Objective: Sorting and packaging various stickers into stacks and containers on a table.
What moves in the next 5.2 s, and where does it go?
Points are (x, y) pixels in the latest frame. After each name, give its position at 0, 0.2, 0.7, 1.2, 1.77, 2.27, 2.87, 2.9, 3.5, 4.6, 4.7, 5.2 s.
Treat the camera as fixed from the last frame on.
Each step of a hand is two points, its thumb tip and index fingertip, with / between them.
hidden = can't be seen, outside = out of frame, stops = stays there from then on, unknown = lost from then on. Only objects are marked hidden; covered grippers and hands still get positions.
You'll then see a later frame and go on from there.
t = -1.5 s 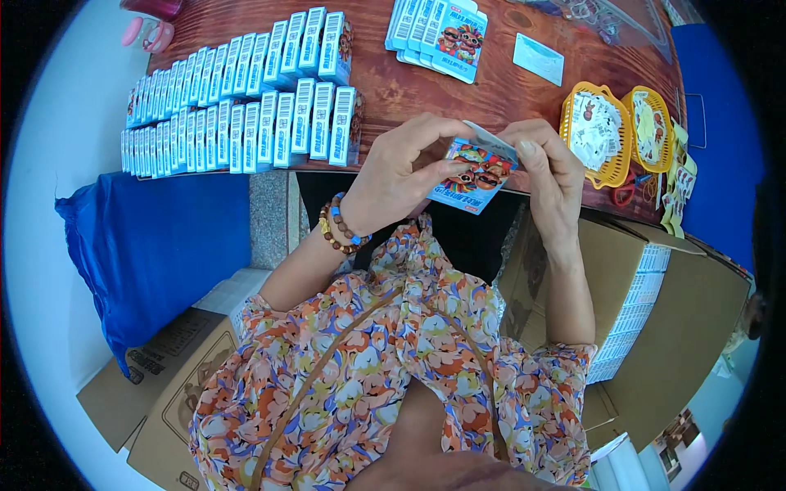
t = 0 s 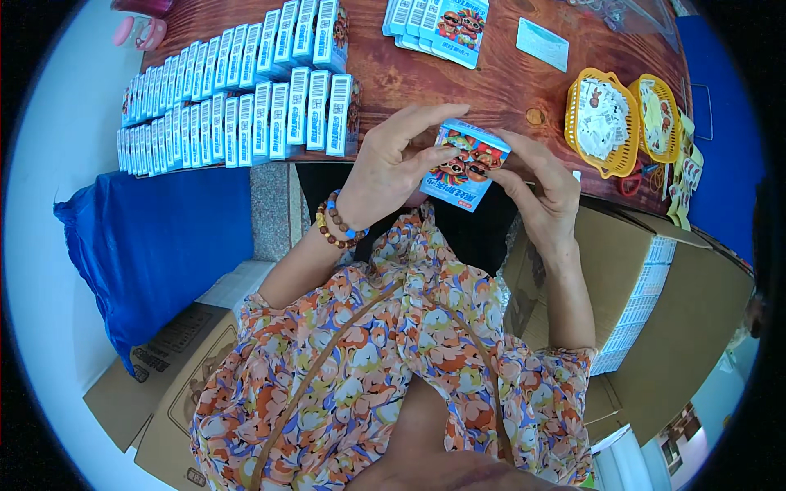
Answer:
light blue cartoon box: (464, 166) (464, 169) (433, 104) (394, 65) (352, 30) stops
light blue cartoon box: (459, 28) (459, 28) (459, 28) (469, 7) (486, 116) (485, 95) (485, 108) (486, 109) (484, 154) (462, 166) (466, 166) (469, 167)
left hand: (454, 154)/(462, 109) (455, 157)/(466, 120) (416, 94)/(411, 62) (360, 9)/outside (455, 97)/(473, 52) (467, 136)/(456, 64) (462, 109)/(450, 67) (461, 111)/(451, 68) (465, 154)/(470, 104) (458, 161)/(452, 96) (465, 161)/(463, 96) (467, 162)/(477, 118)
right hand: (499, 173)/(502, 133) (501, 178)/(503, 146) (488, 97)/(480, 71) (492, 61)/(487, 36) (534, 96)/(537, 76) (513, 84)/(511, 78) (492, 114)/(514, 78) (495, 114)/(516, 78) (513, 137)/(510, 125) (505, 147)/(489, 123) (507, 149)/(492, 115) (503, 156)/(495, 125)

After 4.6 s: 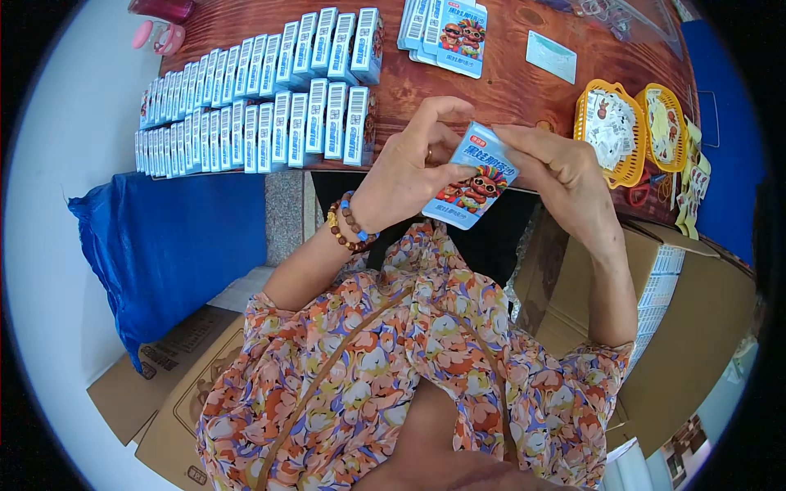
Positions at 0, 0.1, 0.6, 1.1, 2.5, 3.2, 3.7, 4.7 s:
light blue cartoon box: (472, 178) (476, 178) (479, 180) (483, 104) (494, 70) (501, 71) (496, 137) (497, 129)
left hand: (470, 173)/(464, 109) (476, 173)/(474, 110) (478, 174)/(488, 131) (513, 149)/(456, 44) (499, 114)/(465, 45) (495, 117)/(467, 43) (482, 192)/(474, 112) (487, 203)/(477, 117)
right hand: (515, 160)/(499, 137) (516, 161)/(502, 129) (513, 168)/(505, 138) (515, 92)/(494, 78) (576, 58)/(597, 49) (595, 48)/(590, 23) outside outside

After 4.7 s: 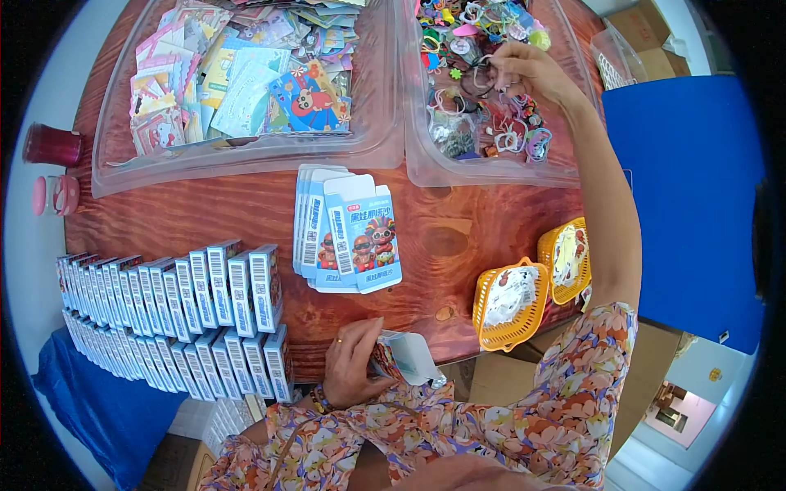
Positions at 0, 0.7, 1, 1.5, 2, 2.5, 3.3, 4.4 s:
light blue cartoon box: (400, 358) (400, 358) (400, 358) (399, 358) (399, 357) (400, 358) (397, 323) (420, 340)
thin pink bracelet: hidden hidden hidden hidden hidden (498, 80) (496, 215) hidden
black hair tie: (480, 76) (451, 88) (451, 88) (451, 88) (451, 88) (451, 88) hidden hidden
left hand: (398, 375)/(381, 320) (400, 376)/(380, 319) (403, 375)/(380, 319) (400, 377)/(377, 318) (400, 374)/(378, 317) (400, 374)/(379, 318) (409, 347)/(374, 303) (421, 362)/(405, 323)
right hand: (494, 61)/(494, 66) (483, 80)/(484, 79) (484, 74)/(486, 78) (498, 78)/(494, 73) (492, 70)/(490, 66) (491, 68)/(494, 70) (467, 204)/(471, 211) (509, 271)/(521, 262)

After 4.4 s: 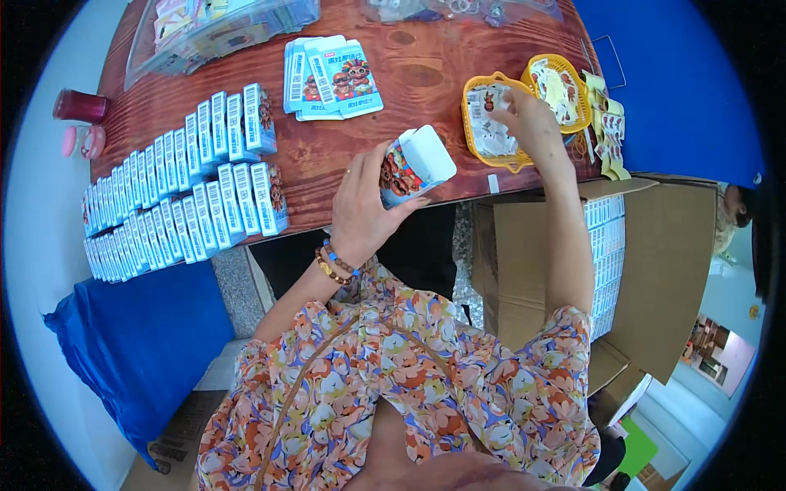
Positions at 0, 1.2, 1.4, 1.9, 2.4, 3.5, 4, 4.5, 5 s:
light blue cartoon box: (413, 167) (419, 160) (419, 158) (442, 137) (443, 136) (405, 129) (400, 179) (386, 196) (387, 206)
small white barcode label: hidden hidden (501, 133) (513, 102) (461, 120) hidden hidden hidden hidden
left hand: (422, 201)/(390, 144) (423, 196)/(395, 134) (424, 195)/(394, 133) (436, 170)/(415, 112) (441, 169)/(419, 110) (422, 158)/(370, 109) (388, 191)/(389, 154) (377, 195)/(372, 165) (377, 207)/(358, 165)
right hand: (497, 110)/(509, 105) (484, 115)/(489, 115) (491, 116)/(492, 119) (516, 108)/(515, 110) (475, 122)/(475, 122) (419, 151)/(425, 122) (424, 167)/(410, 144) (414, 181)/(403, 164) (414, 183)/(392, 165)

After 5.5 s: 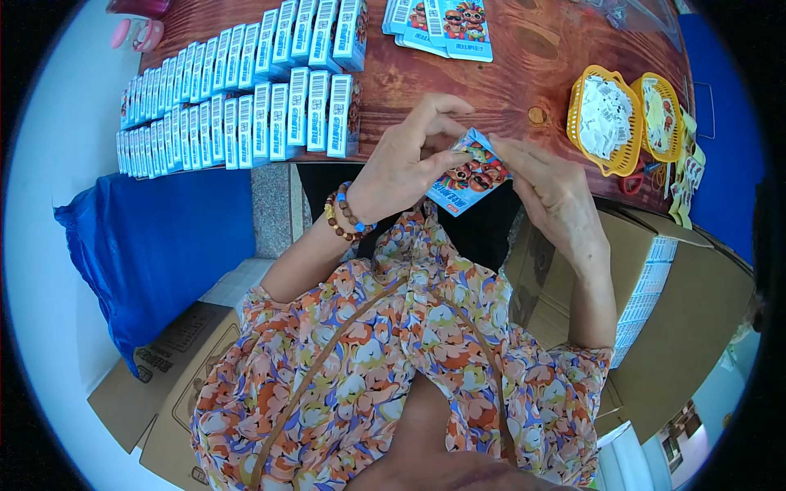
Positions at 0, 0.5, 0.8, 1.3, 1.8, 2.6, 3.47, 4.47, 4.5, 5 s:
light blue cartoon box: (469, 173) (477, 165) (476, 167) (479, 173) (482, 175) (386, 38) hidden (367, 27) stops
light blue cartoon box: (462, 25) (462, 25) (462, 25) (462, 25) (462, 25) (457, 16) (508, 50) (500, 113) (499, 112) (485, 120)
left hand: (466, 157)/(463, 110) (469, 154)/(479, 112) (467, 160)/(487, 119) (469, 170)/(493, 128) (478, 168)/(486, 128) (381, 18)/outside (411, 10)/outside (481, 151)/(477, 79) (480, 152)/(473, 83) (479, 136)/(463, 84)
right hand: (515, 173)/(493, 141) (517, 161)/(513, 126) (515, 163)/(506, 132) (516, 167)/(505, 146) (510, 181)/(508, 142) (450, 60)/(456, 18) (505, 90)/(508, 69) (520, 108)/(516, 100) (520, 107)/(516, 99) (511, 122)/(522, 93)

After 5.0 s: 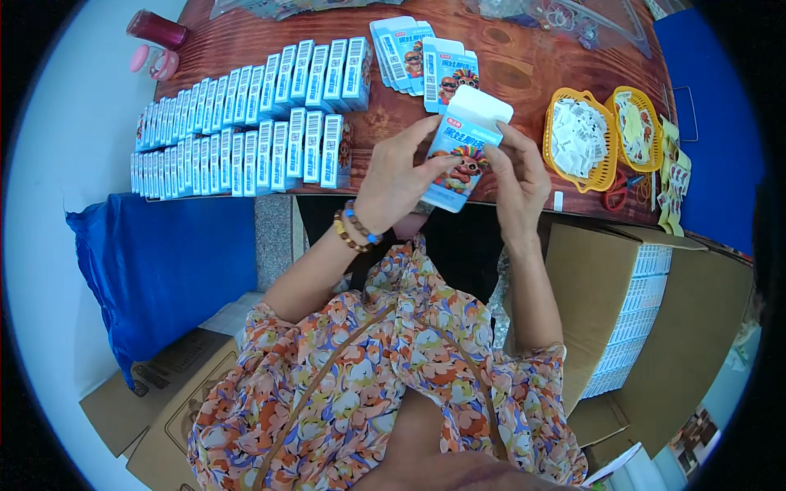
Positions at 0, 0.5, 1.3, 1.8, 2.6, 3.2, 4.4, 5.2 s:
light blue cartoon box: (462, 151) (452, 179) (446, 191) (450, 194) (375, 130) (295, 82) (432, 52) (453, 164)
blue cartoon sticker card: hidden hidden hidden hidden hidden outside (448, 54) (458, 182)
left hand: (459, 166)/(443, 119) (447, 183)/(449, 135) (445, 196)/(443, 138) (456, 197)/(463, 144) (433, 149)/(361, 71) (363, 134)/(310, 81) (453, 112)/(402, 38) (450, 220)/(434, 137)
right hand: (488, 151)/(497, 124) (488, 159)/(487, 145) (490, 171)/(477, 154) (493, 178)/(483, 151) (410, 111)/(394, 111) outside (501, 62)/(493, 26) (549, 3)/(549, 0)

